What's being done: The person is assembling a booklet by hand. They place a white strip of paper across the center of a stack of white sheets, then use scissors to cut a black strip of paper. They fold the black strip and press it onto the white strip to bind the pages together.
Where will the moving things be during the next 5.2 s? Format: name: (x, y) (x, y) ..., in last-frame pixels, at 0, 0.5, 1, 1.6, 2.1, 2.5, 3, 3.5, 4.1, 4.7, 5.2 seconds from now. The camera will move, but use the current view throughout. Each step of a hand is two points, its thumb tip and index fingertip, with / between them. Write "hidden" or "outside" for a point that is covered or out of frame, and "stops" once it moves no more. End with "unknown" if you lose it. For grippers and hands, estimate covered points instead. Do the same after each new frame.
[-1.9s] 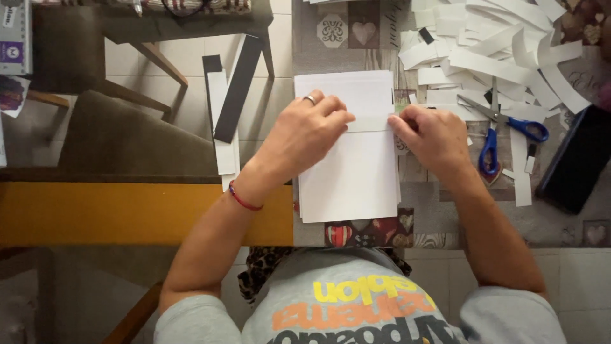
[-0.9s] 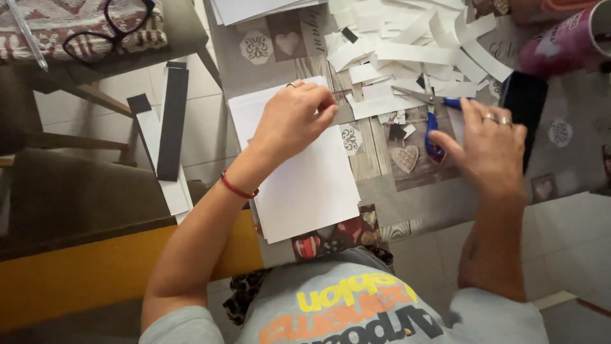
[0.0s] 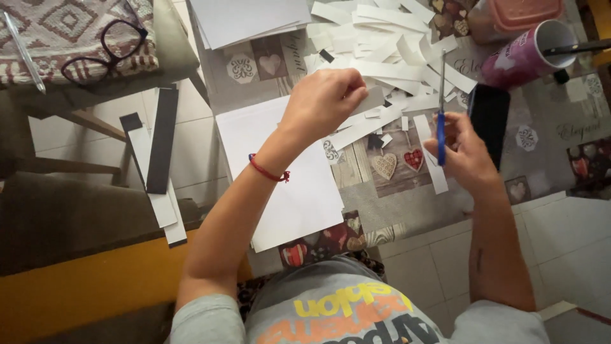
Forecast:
blue-handled scissors: (441, 117) (395, 135) (387, 135) (388, 137) (414, 94) (406, 93) (393, 91) stops
black adhesive strip: (368, 100) (374, 94) (367, 104) (371, 106) (362, 100) (314, 131) (271, 130) (273, 128) (276, 127) stops
left hand: (363, 88)/(357, 95) (374, 82)/(366, 86) (373, 86)/(366, 95) (377, 88)/(367, 95) (366, 86)/(359, 90) (325, 100)/(326, 95) (269, 142)/(265, 128) (276, 152)/(271, 124) (282, 158)/(276, 126) stops
right hand: (424, 143)/(434, 120) (392, 171)/(381, 149) (380, 170)/(375, 153) (376, 164)/(377, 157) (405, 133)/(425, 107) (373, 100)/(377, 85) (280, 124)/(284, 117) (272, 139)/(272, 130) (277, 135)/(276, 132) (281, 134)/(282, 131) (281, 134)/(281, 128)

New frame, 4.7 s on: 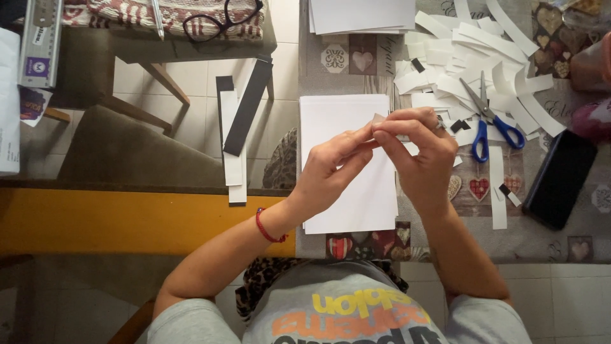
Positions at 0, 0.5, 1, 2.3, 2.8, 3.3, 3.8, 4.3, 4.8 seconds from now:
black adhesive strip: (376, 121) (375, 120) (376, 121) (375, 120) (372, 142) (358, 112) (374, 149) (370, 131) (357, 130)
white backing paper strip: hidden hidden hidden hidden (378, 133) (496, 87) (499, 95) stops
left hand: (370, 155)/(374, 122) (369, 152)/(373, 120) (369, 154)/(374, 122) (369, 154)/(373, 119) (364, 148)/(371, 136) (338, 123)/(345, 122) (349, 148)/(361, 139) (324, 122)/(335, 117) (315, 126)/(323, 127)
right hand: (377, 128)/(380, 125) (376, 128)/(379, 122) (377, 125)/(379, 122) (376, 126)/(377, 122) (384, 134)/(384, 136) (561, 72)/(559, 70) (428, 115)/(377, 127) (412, 129)/(401, 129) (400, 127)/(398, 122)

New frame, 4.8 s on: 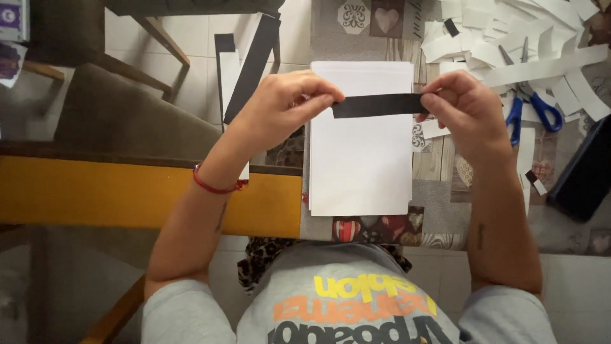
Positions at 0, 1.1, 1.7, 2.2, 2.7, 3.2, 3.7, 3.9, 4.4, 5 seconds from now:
black adhesive strip: (378, 105) (364, 108) (364, 109) (365, 109) (364, 109) (363, 109) (363, 110) (364, 110) (349, 109) (357, 109)
left hand: (331, 98)/(340, 101) (322, 93)/(320, 91) (322, 93)/(320, 99) (324, 92)/(320, 101) (323, 95)/(319, 101) (320, 99)/(319, 98) (319, 102)/(320, 96) (319, 102)/(320, 92) (320, 101)/(324, 90) (322, 103)/(314, 88)
right hand: (427, 103)/(426, 97) (413, 102)/(415, 93) (410, 101)/(413, 95) (409, 101)/(412, 97) (409, 104)/(409, 99) (412, 103)/(408, 97) (409, 103)/(408, 95) (406, 105)/(415, 89) (334, 160)/(354, 104) (343, 157)/(373, 97)

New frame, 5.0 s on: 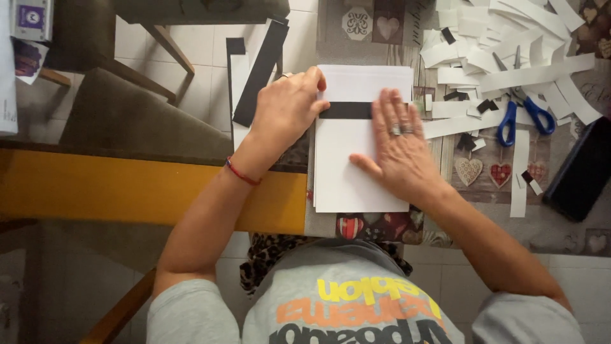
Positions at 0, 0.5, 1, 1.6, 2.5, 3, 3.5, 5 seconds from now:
white paper sheet: (363, 142) (363, 142) (360, 144) (363, 142) outside outside stops
black strip with white backing: (261, 74) (261, 74) (261, 74) (261, 74) (261, 74) (249, 38) (244, 31) (395, 115)
left hand: (326, 106)/(318, 91) (319, 104)/(317, 93) (318, 105)/(318, 94) (303, 68)/(303, 65) (274, 69)/(248, 50) (269, 73)/(252, 68) (252, 60)/(242, 60) (366, 115)/(365, 113)
right hand: (346, 156)/(374, 100) (338, 152)/(357, 97) (349, 220)/(354, 158) (380, 202)/(368, 190) outside outside (333, 82)/(326, 66) (390, 122)/(393, 121)

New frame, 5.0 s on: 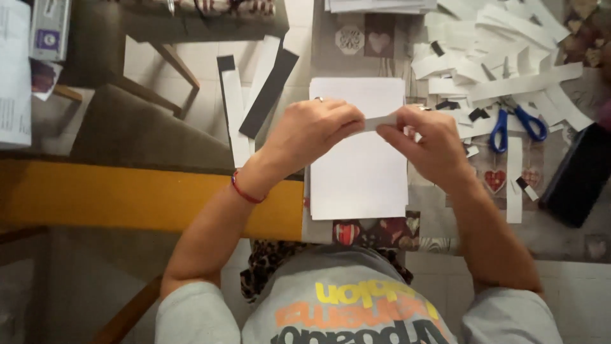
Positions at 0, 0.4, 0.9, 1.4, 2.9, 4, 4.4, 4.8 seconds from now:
black strip with white backing: (377, 122) (372, 127) (364, 125) (362, 126) stops
left hand: (357, 124)/(357, 122) (311, 98)/(310, 93) (302, 110)/(312, 94) (305, 108)/(313, 97) (314, 124)/(317, 98) (313, 121)/(318, 99) (307, 115)/(317, 99) (309, 114)/(317, 100)
right hand: (382, 131)/(385, 129) (416, 128)/(416, 146) (405, 124)/(410, 143) (398, 129)/(416, 142) (411, 122)/(413, 129) stops

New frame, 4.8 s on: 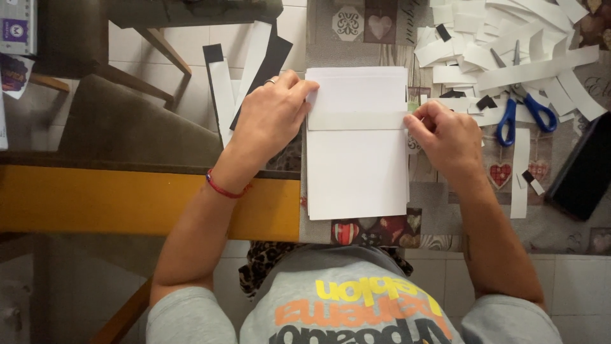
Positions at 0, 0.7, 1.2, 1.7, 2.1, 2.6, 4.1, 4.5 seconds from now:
blue-handled scissors: (516, 92) (516, 92) (516, 92) (516, 92) (516, 109) (522, 126) (500, 140) (502, 143)
black strip with white backing: (357, 120) (385, 120) (401, 114) (407, 110) (430, 115) (466, 108) (506, 97) (515, 99)
left hand: (304, 107)/(312, 92) (380, 108)/(382, 100) (399, 109)/(394, 108) (408, 100)/(397, 103) (437, 98)/(426, 102) (472, 95)/(464, 96) (522, 83)/(516, 82) (533, 82)/(539, 65)
right hand: (411, 116)/(414, 122) (412, 116)/(413, 121) (412, 117)/(417, 120) (487, 113)/(495, 108) (518, 137)/(538, 119) (532, 156)/(546, 147) (485, 174)/(480, 157) (489, 174)/(480, 157)

